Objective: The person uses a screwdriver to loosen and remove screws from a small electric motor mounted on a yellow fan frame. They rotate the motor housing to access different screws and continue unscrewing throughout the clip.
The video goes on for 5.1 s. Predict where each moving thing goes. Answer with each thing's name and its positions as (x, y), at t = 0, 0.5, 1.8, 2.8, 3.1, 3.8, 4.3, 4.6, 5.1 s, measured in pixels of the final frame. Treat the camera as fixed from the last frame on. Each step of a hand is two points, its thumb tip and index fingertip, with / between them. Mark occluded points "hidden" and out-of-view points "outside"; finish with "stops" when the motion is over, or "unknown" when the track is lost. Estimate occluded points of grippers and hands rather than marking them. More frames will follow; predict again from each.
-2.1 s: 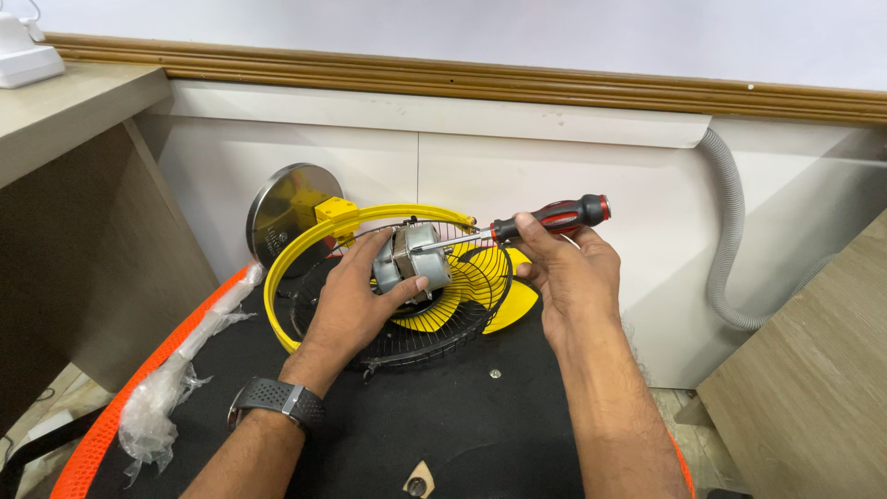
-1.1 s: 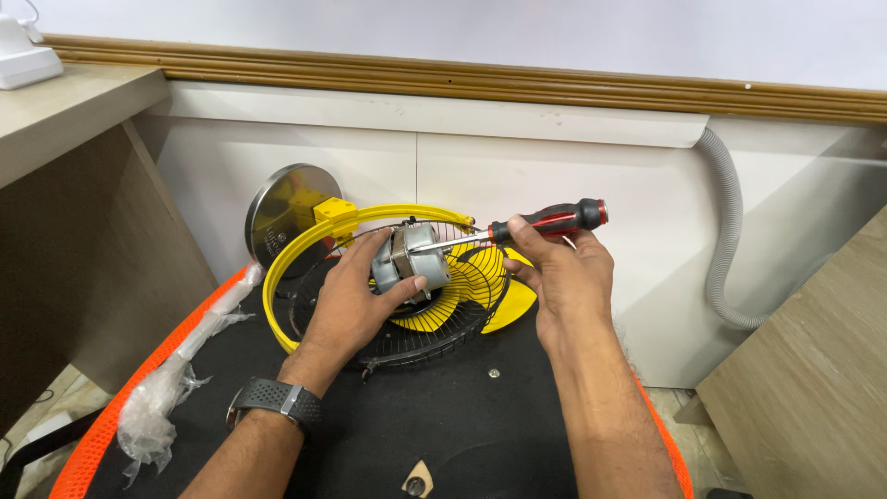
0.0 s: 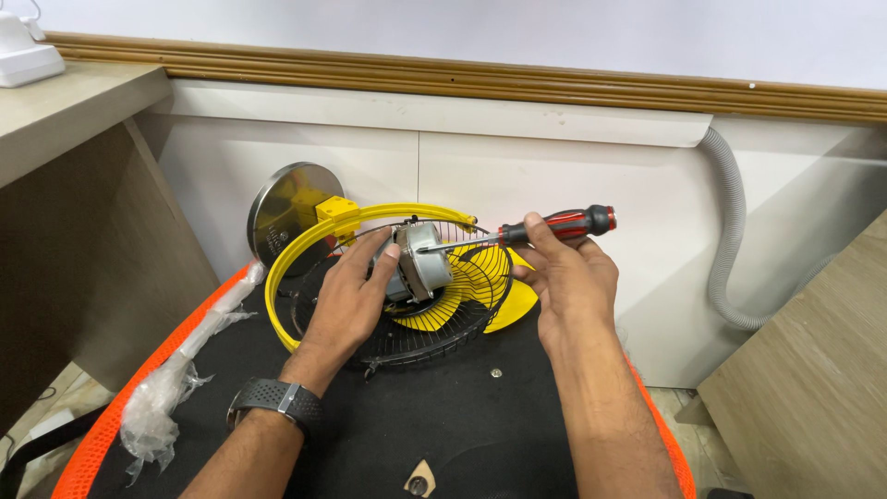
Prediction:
red and black screwdriver: (531, 230) (543, 249) (535, 259) (549, 256) (538, 234) (445, 313) hidden hidden hidden
silver electric motor: (414, 261) (412, 260) (411, 260) (413, 259) (411, 258) (403, 256) (404, 255) (390, 252) (406, 261)
left hand: (394, 250)/(386, 229) (408, 264)/(382, 230) (412, 269)/(382, 232) (397, 256)/(373, 237) (402, 266)/(372, 238) (415, 273)/(362, 237) (420, 282)/(362, 233) (401, 264)/(343, 247) (415, 276)/(367, 250)
right hand: (536, 221)/(542, 229) (539, 238)/(544, 236) (526, 237)/(535, 240) (558, 231)/(562, 240) (532, 215)/(538, 214) (465, 309)/(441, 302) (436, 300)/(441, 287) (428, 305)/(444, 277) (432, 285)/(454, 246)

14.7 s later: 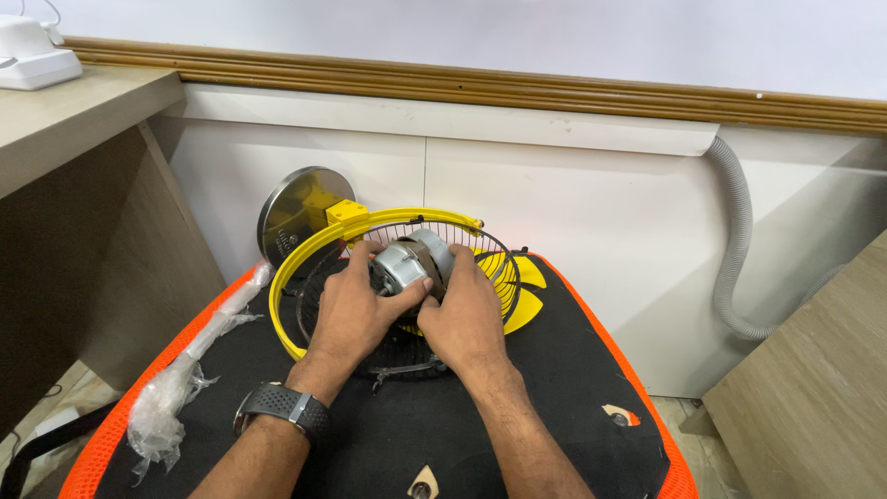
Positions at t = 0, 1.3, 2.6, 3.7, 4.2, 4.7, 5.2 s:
silver electric motor: (412, 266) (413, 266) (414, 267) (413, 266) (403, 264) (387, 265) (390, 266)
left hand: (427, 285)/(381, 252) (428, 287)/(378, 249) (429, 288)/(378, 250) (432, 299)/(371, 252) (426, 290)/(368, 266) (413, 287)/(346, 270) (415, 293)/(347, 268)
right hand: (431, 301)/(457, 253) (431, 299)/(457, 251) (432, 298)/(457, 252) (444, 297)/(457, 270) (427, 335)/(453, 289) (430, 295)/(450, 313) (512, 193)/(525, 190)

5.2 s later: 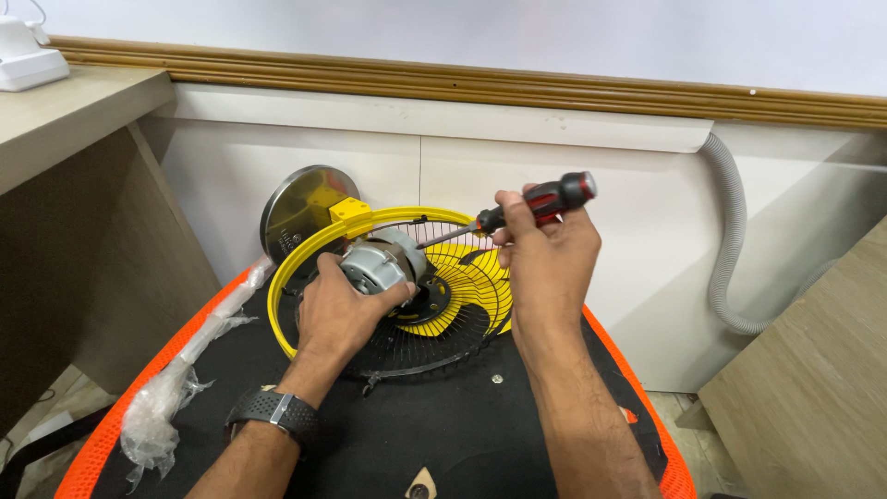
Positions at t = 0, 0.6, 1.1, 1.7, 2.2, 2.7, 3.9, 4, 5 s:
red and black screwdriver: (513, 215) (532, 247) (520, 244) (489, 242) (478, 245) (473, 234) (478, 246) (477, 246) (476, 239)
left hand: (410, 292)/(341, 267) (420, 289)/(367, 239) (399, 288)/(349, 239) (387, 287)/(344, 236) (407, 285)/(348, 232) stops
right hand: (505, 191)/(518, 188) (536, 228)/(554, 239) (511, 235)/(527, 232) (490, 234)/(496, 238) (485, 231)/(487, 235) (477, 221)/(490, 229) (477, 217)/(478, 233) (491, 219)/(485, 228) (489, 217)/(481, 218)

